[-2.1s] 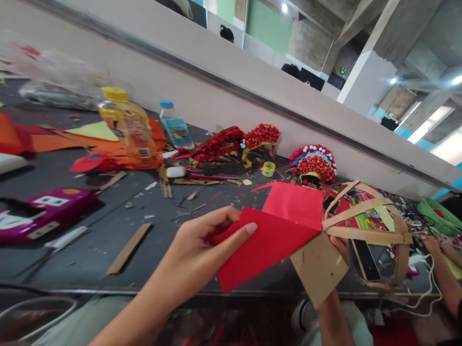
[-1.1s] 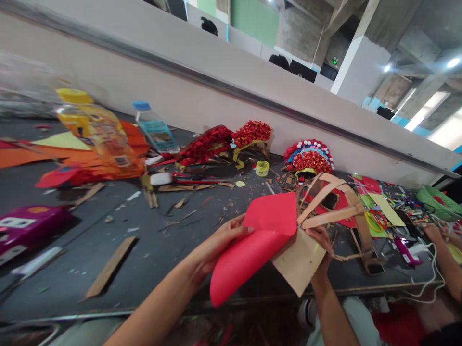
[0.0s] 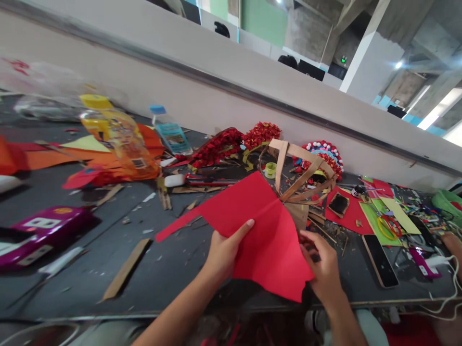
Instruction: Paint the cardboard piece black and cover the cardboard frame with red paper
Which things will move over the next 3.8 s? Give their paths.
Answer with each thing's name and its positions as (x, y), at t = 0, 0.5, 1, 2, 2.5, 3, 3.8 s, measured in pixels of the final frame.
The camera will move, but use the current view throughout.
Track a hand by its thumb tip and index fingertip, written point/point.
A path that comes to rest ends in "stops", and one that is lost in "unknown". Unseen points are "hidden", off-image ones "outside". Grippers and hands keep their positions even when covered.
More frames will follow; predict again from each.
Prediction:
red paper sheet: (256, 231) (262, 224) (253, 225) (204, 205) (215, 208) (225, 210) (216, 208)
cardboard dome frame: (300, 178) (303, 189) (304, 193) (243, 151) (260, 155) (276, 158) (259, 157)
blue hot glue gun: hidden (313, 234) (317, 225) (323, 211) (301, 230) (301, 230) (289, 240)
left hand: (255, 218)/(246, 214) (261, 233)/(264, 231) (265, 240)/(259, 238) (229, 207)/(211, 203) unknown
right hand: (299, 247)/(295, 237) (278, 253)/(276, 228) (261, 267)/(251, 256) (320, 220)/(317, 215) (294, 241)/(294, 238) (294, 241)/(295, 246) (294, 249)/(290, 244)

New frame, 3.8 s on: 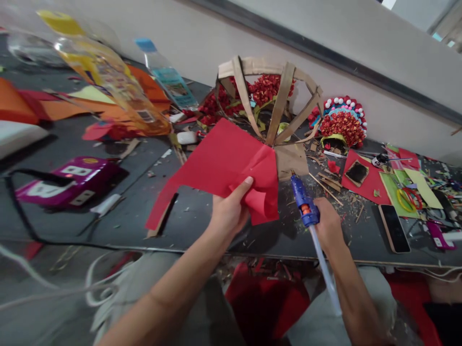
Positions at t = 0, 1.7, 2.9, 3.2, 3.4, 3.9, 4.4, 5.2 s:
red paper sheet: (230, 165) (238, 168) (236, 166) (227, 163) (226, 161) (226, 161) (220, 158) (216, 157)
cardboard dome frame: (273, 108) (287, 107) (289, 103) (277, 96) (273, 91) (274, 92) (266, 89) (263, 90)
left hand: (256, 175)/(240, 162) (263, 185)/(247, 173) (262, 185)/(246, 175) (255, 177)/(239, 169) (254, 177)/(237, 169) (253, 178)/(236, 170) (248, 176)/(233, 170) (247, 174)/(230, 169)
right hand: (309, 212)/(306, 207) (310, 215)/(306, 216) (308, 215)/(307, 209) (311, 215)/(308, 211) (310, 216)/(307, 212) (307, 217)/(307, 215) (308, 219)/(306, 218) (306, 218)/(304, 212)

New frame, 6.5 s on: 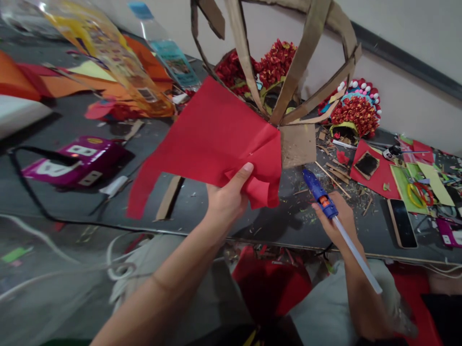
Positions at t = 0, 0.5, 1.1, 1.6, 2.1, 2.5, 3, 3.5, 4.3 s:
red paper sheet: (222, 141) (229, 143) (229, 142) (231, 145) (257, 157) (265, 161) (272, 164) (265, 165) (277, 180)
cardboard dome frame: (278, 65) (281, 69) (281, 71) (276, 78) (298, 97) (286, 103) (273, 76) (281, 84) (347, 149)
blue hot glue gun: (320, 194) (327, 197) (326, 196) (334, 187) (328, 191) stops
left hand: (254, 161)/(236, 153) (259, 164)/(244, 160) (258, 163)/(240, 158) (252, 159)/(245, 154) (255, 161)/(270, 167) (245, 161)/(258, 151) (238, 162)/(246, 152) (225, 154)/(234, 149) (247, 157)/(239, 136)
right hand: (317, 206)/(318, 204) (318, 206)/(320, 201) (319, 203)/(324, 208) (329, 193)/(336, 185) (269, 221)/(280, 204) (294, 215)/(290, 215) (318, 191)/(318, 194) (339, 185)/(335, 186) (331, 189)/(326, 185)

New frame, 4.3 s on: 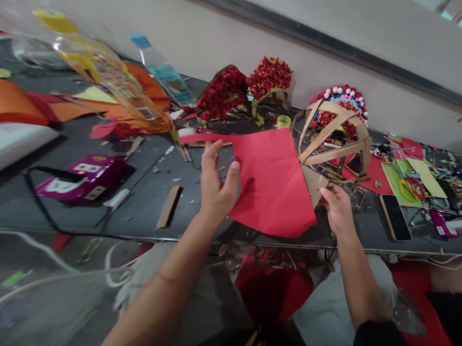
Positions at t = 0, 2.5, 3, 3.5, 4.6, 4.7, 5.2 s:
red paper sheet: (269, 183) (283, 142) (288, 161) (236, 215) (295, 170) (288, 176) (271, 172)
cardboard dome frame: (332, 149) (360, 150) (359, 150) (268, 177) (353, 154) (346, 154) (326, 149)
left hand: (239, 163)/(230, 145) (309, 239)/(290, 190) unknown
right hand: (320, 187)/(316, 185) (309, 194)/(304, 200) (322, 189)/(320, 192) (279, 225)/(274, 224) (336, 182)/(338, 183) (330, 183)/(332, 183) (315, 188)/(317, 187)

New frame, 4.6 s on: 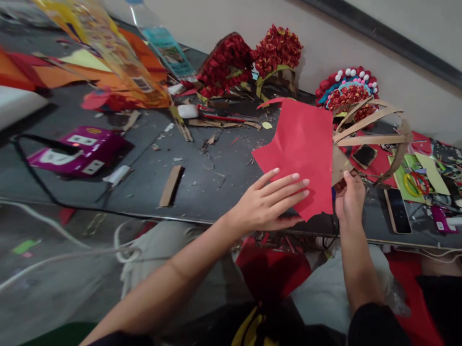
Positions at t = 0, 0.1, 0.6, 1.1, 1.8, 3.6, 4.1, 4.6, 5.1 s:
red paper sheet: (303, 156) (295, 162) (277, 156) (273, 152) (252, 149) (219, 136) (221, 136) (226, 137) (225, 138)
cardboard dome frame: (365, 144) (357, 143) (336, 137) (340, 127) (295, 95) (241, 61) (243, 62) (264, 64) (260, 61)
blue hot glue gun: (325, 180) (325, 180) (325, 180) (325, 180) (325, 180) hidden (359, 171) (321, 186) (320, 187)
thin wooden stick: hidden hidden hidden hidden (334, 174) hidden (305, 175) stops
left hand: (299, 215)/(308, 195) (295, 205)/(310, 192) (286, 179)/(282, 175) (281, 174)/(246, 133) (271, 158)/(260, 151) (247, 143)/(234, 138) (250, 144)/(235, 139) (260, 154)/(248, 149) (258, 152)/(245, 146)
right hand: (344, 171)/(345, 173) (337, 172)/(338, 173) (322, 177)/(323, 176) (323, 178)/(323, 178) (335, 180)/(339, 180) unknown

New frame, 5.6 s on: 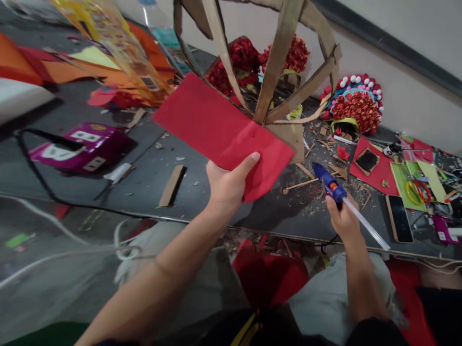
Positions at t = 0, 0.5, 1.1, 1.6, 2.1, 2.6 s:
red paper sheet: (225, 136) (231, 139) (257, 156) (266, 160) (275, 169) (280, 168)
cardboard dome frame: (260, 62) (268, 66) (281, 77) (276, 67) (280, 74) (289, 67)
blue hot glue gun: (330, 185) (337, 181) (340, 185) (340, 185) hidden hidden
left hand: (259, 151)/(244, 145) (260, 151)/(247, 147) (276, 163)/(264, 159) (265, 158)/(255, 149) (256, 157)/(255, 159) (261, 156)/(251, 156)
right hand: (328, 196)/(327, 191) (333, 184)/(342, 179) (290, 204)/(286, 181) (317, 190)/(337, 171) (334, 186)/(345, 174) (340, 184)/(351, 174)

